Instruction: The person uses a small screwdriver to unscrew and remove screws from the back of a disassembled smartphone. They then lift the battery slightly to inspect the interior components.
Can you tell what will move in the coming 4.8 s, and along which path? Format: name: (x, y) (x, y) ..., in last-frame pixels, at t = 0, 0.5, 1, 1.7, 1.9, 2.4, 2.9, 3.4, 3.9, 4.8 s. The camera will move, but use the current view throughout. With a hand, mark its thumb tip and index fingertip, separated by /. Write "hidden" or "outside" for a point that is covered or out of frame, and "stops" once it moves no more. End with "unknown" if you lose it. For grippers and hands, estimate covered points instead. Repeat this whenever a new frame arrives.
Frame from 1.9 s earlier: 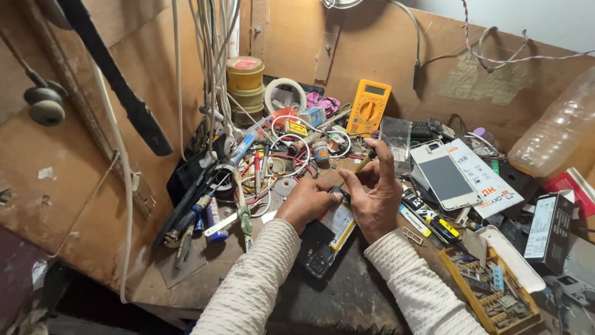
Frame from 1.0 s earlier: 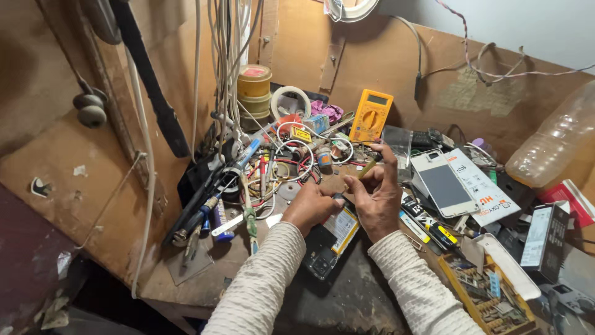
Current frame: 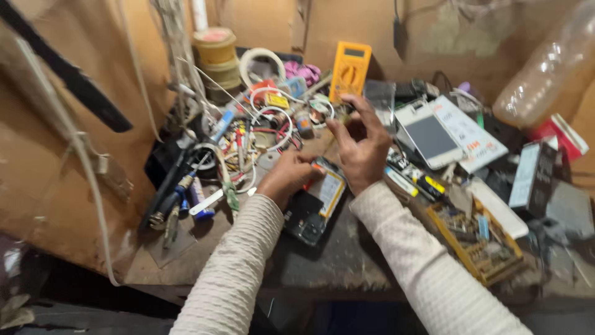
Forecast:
small yellow-handled screwdriver: (337, 133) (334, 134) (334, 132) (332, 130) (333, 132) (335, 126) (342, 146) (335, 152) (328, 152) (347, 142)
right hand: (328, 124)/(344, 92) (333, 125)/(349, 88) (332, 129)/(347, 94) (330, 127)/(342, 90) (333, 121)/(343, 91) (328, 131)/(346, 90) (329, 144)/(332, 132) (324, 156)/(328, 151) (325, 156)/(327, 148) (338, 147)/(343, 140)

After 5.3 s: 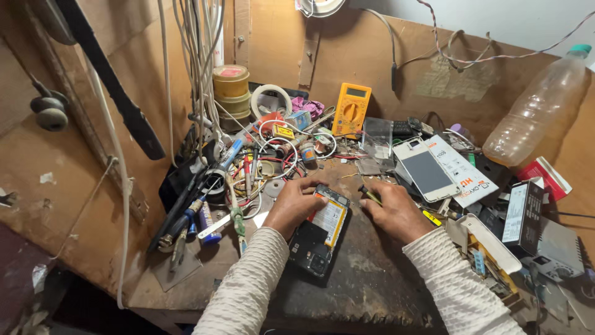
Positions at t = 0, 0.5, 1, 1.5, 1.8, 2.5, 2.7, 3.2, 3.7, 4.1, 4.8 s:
small yellow-handled screwdriver: (374, 198) (401, 173) (361, 167) (347, 165) (345, 167) (341, 169) (343, 166) stops
right hand: (362, 202)/(368, 193) (395, 166)/(388, 167) (355, 165)/(368, 143) (339, 165)/(357, 138) (337, 166)/(356, 138) (329, 176)/(349, 140) (333, 168)/(351, 137) (340, 159)/(350, 133) (335, 159)/(345, 133) (333, 158)/(344, 131) (343, 160)/(359, 129)

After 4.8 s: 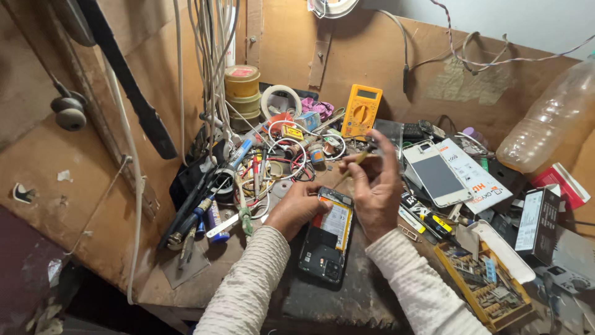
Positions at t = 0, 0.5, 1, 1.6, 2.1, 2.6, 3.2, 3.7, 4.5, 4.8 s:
small yellow-handled screwdriver: (353, 166) (347, 187) (338, 188) (359, 178) (377, 204) (381, 184) (367, 175) (358, 172) stops
right hand: (353, 164)/(370, 133) (338, 194)/(344, 190) (335, 194)/(341, 191) (351, 183)/(357, 180) (366, 211)/(374, 206) (381, 187)/(378, 182) (367, 170)/(383, 145) (356, 169)/(371, 147) (342, 175)/(363, 142) (339, 176)/(361, 141)

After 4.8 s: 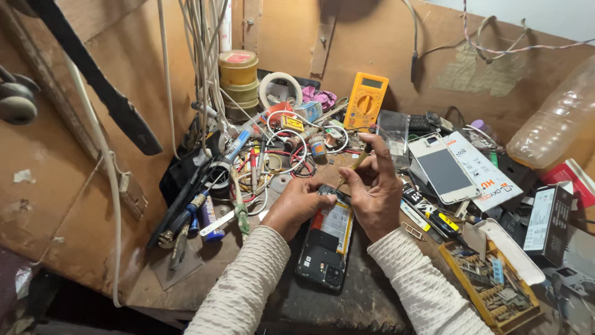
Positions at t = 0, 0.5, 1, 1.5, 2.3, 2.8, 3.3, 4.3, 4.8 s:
right hand: (341, 170)/(365, 134) (343, 173)/(368, 137) (349, 169)/(381, 134) (340, 171)/(365, 135) (339, 170)/(365, 133) (345, 166)/(369, 130) (351, 159)/(368, 128) (348, 157)/(364, 130) (349, 156)/(362, 127)

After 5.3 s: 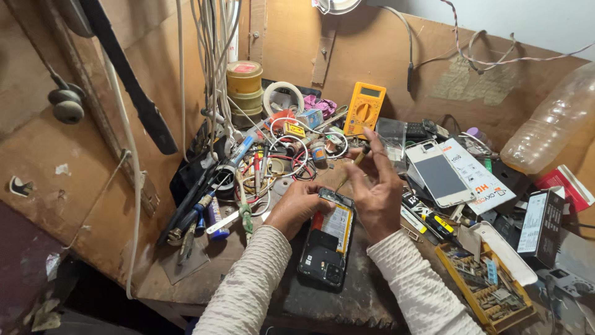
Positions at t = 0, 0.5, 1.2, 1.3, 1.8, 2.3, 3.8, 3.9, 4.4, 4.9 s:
small yellow-handled screwdriver: (353, 167) (356, 167) (356, 190) (354, 190) (346, 188) (357, 184) (393, 177) (389, 177) (377, 178) (363, 174)
right hand: (347, 168)/(367, 132) (355, 164)/(371, 131) (340, 191)/(349, 189) (341, 192)/(348, 189) (341, 195)/(346, 185) (351, 186)/(356, 184) (388, 174)/(395, 157) (385, 176)/(398, 153) (373, 175)/(395, 148) (358, 172)/(378, 146)

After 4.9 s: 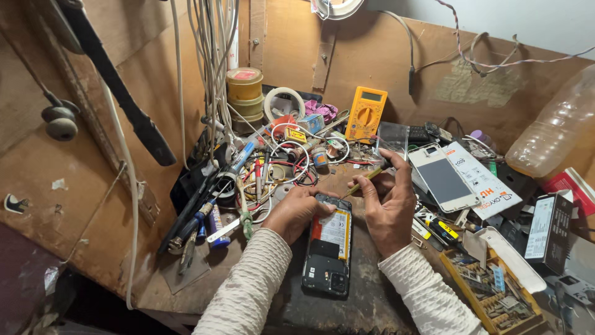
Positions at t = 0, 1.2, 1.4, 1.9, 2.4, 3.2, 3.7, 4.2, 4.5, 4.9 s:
small yellow-handled screwdriver: (365, 180) (359, 177) (360, 177) (356, 177) (355, 174) (354, 178) (355, 178) stops
right hand: (360, 178)/(380, 151) (345, 185)/(367, 150) (348, 179)/(368, 146) (355, 169)/(366, 143) (350, 172)/(364, 144) (350, 171)/(361, 143) (353, 173)/(362, 144) (346, 171)/(357, 144) (344, 175)/(359, 143) (349, 175)/(363, 145)

